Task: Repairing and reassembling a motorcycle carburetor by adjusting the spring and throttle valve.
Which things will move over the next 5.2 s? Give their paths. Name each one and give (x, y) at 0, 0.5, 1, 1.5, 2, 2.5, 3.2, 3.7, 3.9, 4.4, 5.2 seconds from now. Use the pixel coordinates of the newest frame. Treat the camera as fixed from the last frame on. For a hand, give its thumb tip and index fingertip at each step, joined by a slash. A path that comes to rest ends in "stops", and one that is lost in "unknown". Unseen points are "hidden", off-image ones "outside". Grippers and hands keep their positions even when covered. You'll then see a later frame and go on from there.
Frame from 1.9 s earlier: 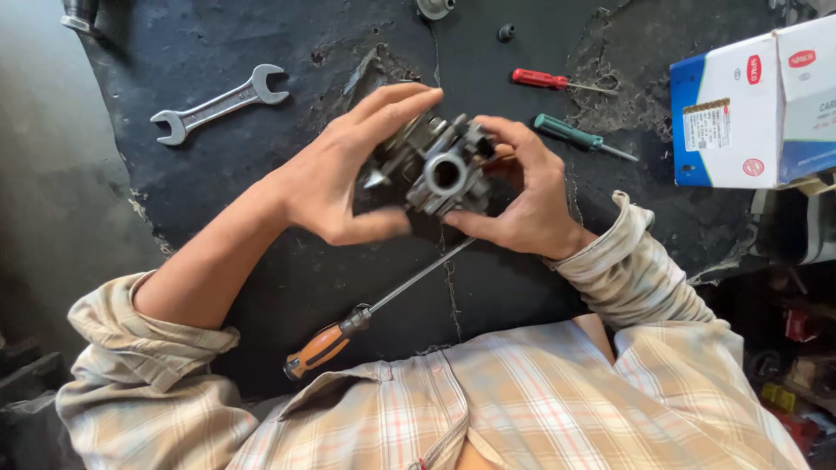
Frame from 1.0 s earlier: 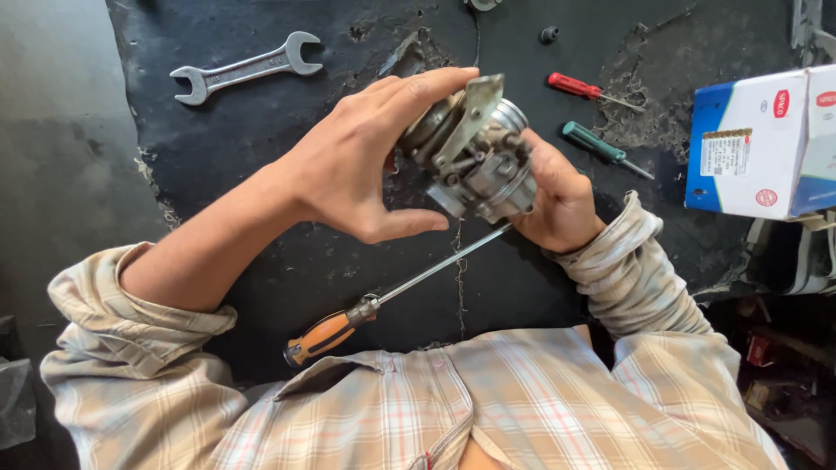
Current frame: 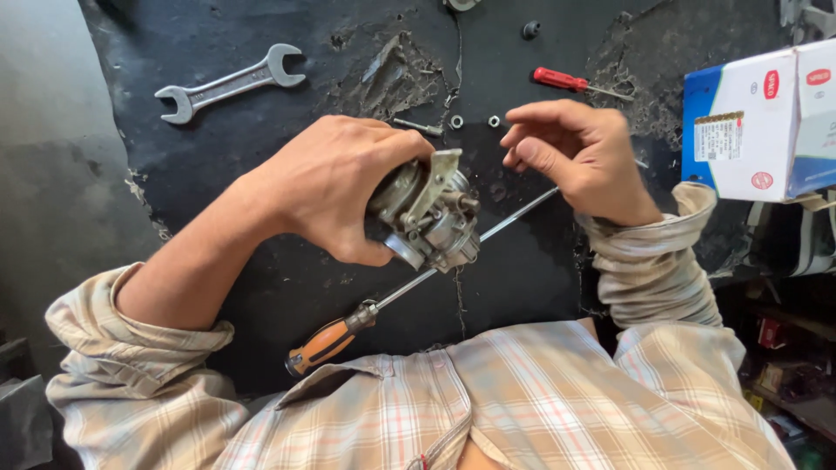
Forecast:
metal carburetor body: (425, 211) (422, 231) (423, 240) stops
metal throttle cam plate: (461, 3) outside (552, 106) (492, 158) (500, 144) (489, 157) (483, 170) (498, 174) (500, 177) (507, 174) (509, 176)
large coiled return spring: hidden hidden (508, 105) (459, 162) (433, 155) (454, 159) (471, 174) (472, 175) (470, 177) (474, 181) (410, 107)
left hand: (384, 247)/(427, 158) (379, 287)/(438, 183) (409, 235)/(425, 131) (452, 180)/(439, 126) (416, 169)/(428, 137) (429, 181)/(449, 159) (453, 213)/(470, 181) (461, 206)/(471, 179) (462, 204)/(472, 180) (452, 213)/(475, 188) (393, 132)/(400, 99)
right hand: (521, 149)/(510, 119) (471, 28)/outside (582, 124)/(523, 79) (524, 162)/(460, 126) (524, 175)/(503, 106) (501, 192)/(493, 122) (495, 203)/(500, 138) (527, 210)/(504, 129) (534, 203)/(502, 132) (554, 176)/(504, 149) (535, 211)/(529, 132)

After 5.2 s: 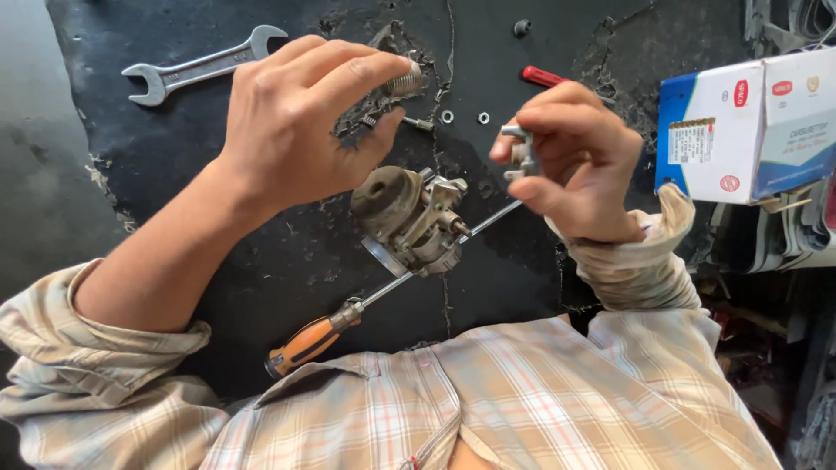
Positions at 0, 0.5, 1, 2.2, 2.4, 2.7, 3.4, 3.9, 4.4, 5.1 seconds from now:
metal throttle cam plate: (521, 153) (533, 183) (528, 190) (522, 174) (515, 182) (496, 226) (512, 248) (500, 243) (495, 247) (489, 247)
large coiled return spring: (406, 82) (396, 77) (397, 80) (412, 108) (411, 109) (414, 107) (422, 101) (432, 107) stops
left hand: (387, 109)/(398, 73) (382, 104)/(388, 68) (383, 106)/(389, 72) (398, 136)/(402, 100) (397, 137)/(400, 102) (397, 138)/(401, 104) (380, 134)/(408, 93) (383, 143)/(411, 103) (389, 139)/(406, 105) (396, 143)/(423, 101)
right hand: (535, 191)/(528, 112) (488, 212)/(543, 141) (481, 242)/(532, 155) (519, 228)/(517, 150) (514, 223)/(511, 151) (476, 267)/(503, 191) (493, 294)/(510, 219) (478, 278)/(506, 219) (476, 278)/(495, 226) (465, 269)/(494, 222)

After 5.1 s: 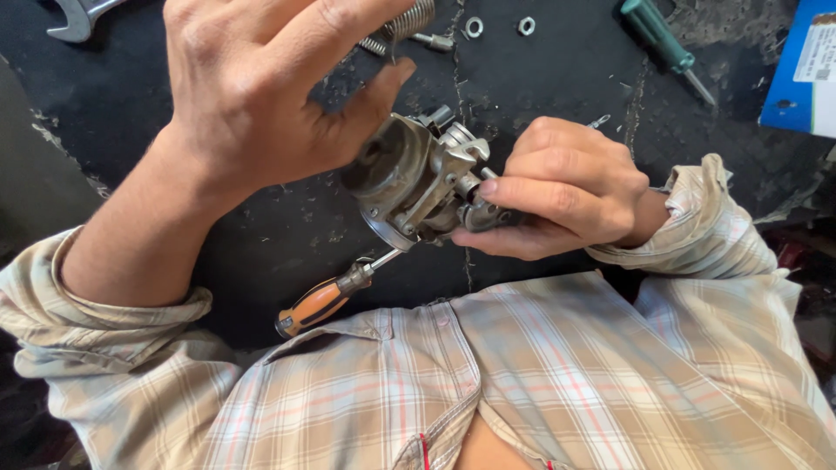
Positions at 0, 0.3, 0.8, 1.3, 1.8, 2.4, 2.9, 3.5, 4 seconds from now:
metal throttle cam plate: (483, 211) (515, 219) (546, 200) (531, 206) (526, 206) (515, 211) (511, 204) (497, 204) (511, 186)
large coiled return spring: (410, 18) (404, 15) (448, 186) (465, 179) (464, 176) (459, 176) (471, 192) (470, 197) (475, 183)
left hand: (362, 66)/(388, 4) (351, 72)/(365, 19) (428, 208)/(450, 184) (443, 214)/(459, 173) (449, 207)/(462, 171) (439, 210)/(459, 165) (436, 198)/(455, 164) (441, 220)/(460, 171) (447, 214)/(467, 168)
right hand: (454, 234)/(489, 184) (484, 253)/(536, 194) (503, 252)/(574, 174) (495, 241)/(561, 180) (488, 223)/(559, 174) (485, 253)/(535, 180) (477, 239)/(531, 172) (484, 233)/(525, 181) (499, 195)/(520, 151)

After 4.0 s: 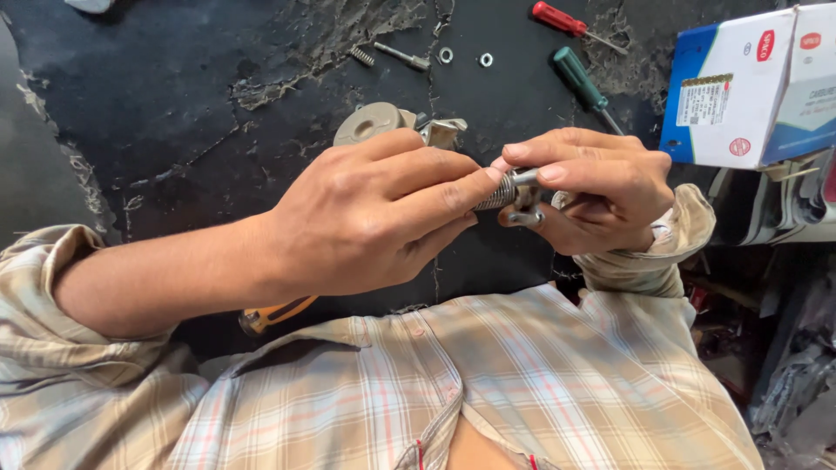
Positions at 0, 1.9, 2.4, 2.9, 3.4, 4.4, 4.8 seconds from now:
metal carburetor body: (395, 129) (368, 154) (385, 167) (383, 169) (384, 173) (390, 178) (391, 186)
metal throttle cam plate: (524, 197) (523, 177) (482, 175) (466, 182) (438, 186) (446, 174) (439, 180)
large coiled return spring: (496, 192) (496, 171) (455, 171) (439, 180) (416, 178) hidden hidden
left hand: (468, 220)/(500, 176) (349, 236)/(338, 42) (345, 211)/(387, 83) (340, 203)/(393, 74) (341, 204)/(395, 75) (394, 240)/(426, 82) (389, 247)/(438, 93)
right hand: (507, 206)/(541, 166) (493, 196)/(528, 157) (477, 185)/(470, 156) (478, 202)/(449, 182) (466, 195)/(421, 186) (492, 180)/(428, 178) (497, 181)/(428, 197)

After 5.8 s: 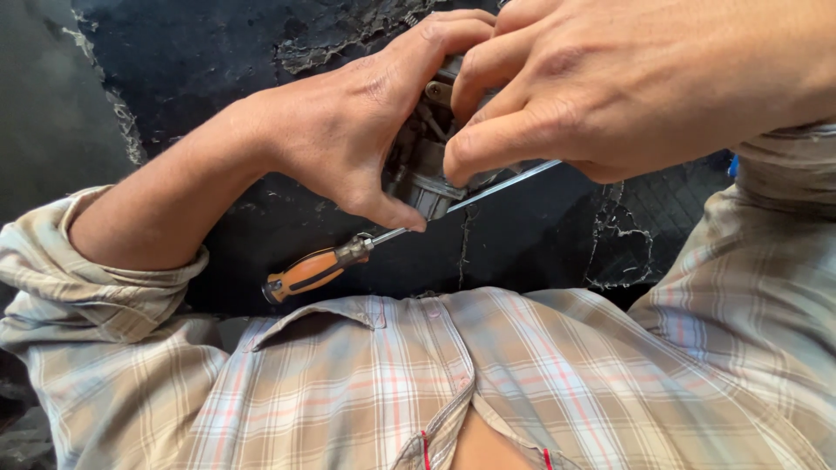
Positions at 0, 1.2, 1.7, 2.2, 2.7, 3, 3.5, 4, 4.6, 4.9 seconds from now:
metal throttle cam plate: hidden hidden (472, 166) (553, 101) (523, 143) (502, 145) (467, 156) (462, 161) stops
left hand: (419, 225)/(495, 35) (416, 227)/(485, 39) (410, 227)/(464, 45) (411, 227)/(455, 58) (444, 177)/(456, 130) (445, 169)/(455, 127) (446, 171)/(448, 127) (446, 168)/(449, 122) (443, 164)/(447, 129) (440, 164)/(446, 130)
right hand: (556, 157)/(467, 176) (549, 205)/(474, 203) (545, 174)/(474, 210) (556, 152)/(547, 143) (537, 173)/(538, 139) (508, 173)/(507, 128) (476, 190)/(453, 141) (474, 180)/(435, 135) (472, 190)/(443, 137) (467, 189)/(441, 128)

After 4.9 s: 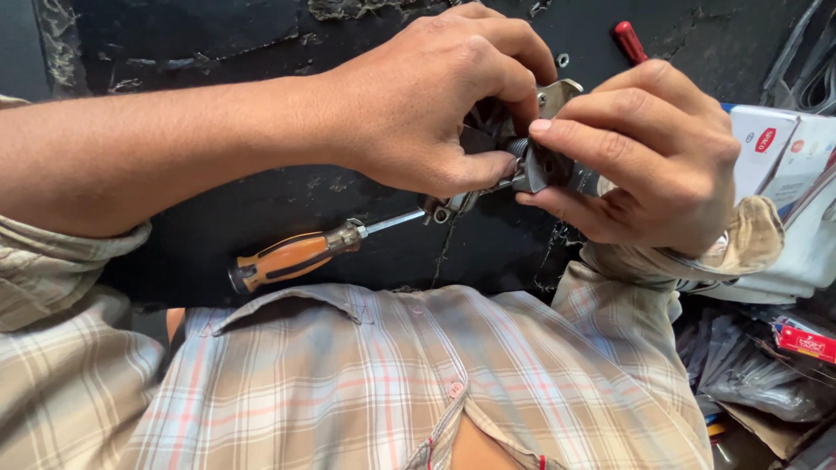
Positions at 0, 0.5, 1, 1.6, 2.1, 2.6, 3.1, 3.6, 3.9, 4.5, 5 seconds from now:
metal carburetor body: (491, 133) (489, 134) (497, 135) (505, 139) (502, 139) (504, 142) (511, 143) (505, 143) (508, 148) (516, 152) (516, 156)
metal throttle cam plate: (545, 166) (543, 168) (565, 177) (565, 171) (547, 174) (544, 172) (544, 181) (543, 180) (548, 184) (559, 194) (563, 193)
large coiled return spring: (517, 149) (516, 152) (529, 160) (538, 155) (517, 150) (515, 151) hidden hidden hidden hidden hidden
left hand: (498, 158)/(510, 126) (499, 154)/(510, 130) (496, 163)/(512, 139) (522, 173)/(541, 139) (512, 177)/(550, 136) (507, 173)/(526, 148) (506, 174)/(534, 146) (500, 179)/(539, 145) (504, 180)/(535, 147) (518, 186)/(546, 155) (522, 196)/(545, 162)
right hand: (524, 188)/(540, 124) (525, 184)/(536, 130) (544, 187)/(569, 129) (551, 190)/(573, 135) (536, 190)/(550, 140) (533, 196)/(543, 139) (545, 192)/(539, 153) (547, 202)/(550, 159) (563, 198)/(560, 166) (614, 226)/(575, 185) (593, 225)/(578, 202)

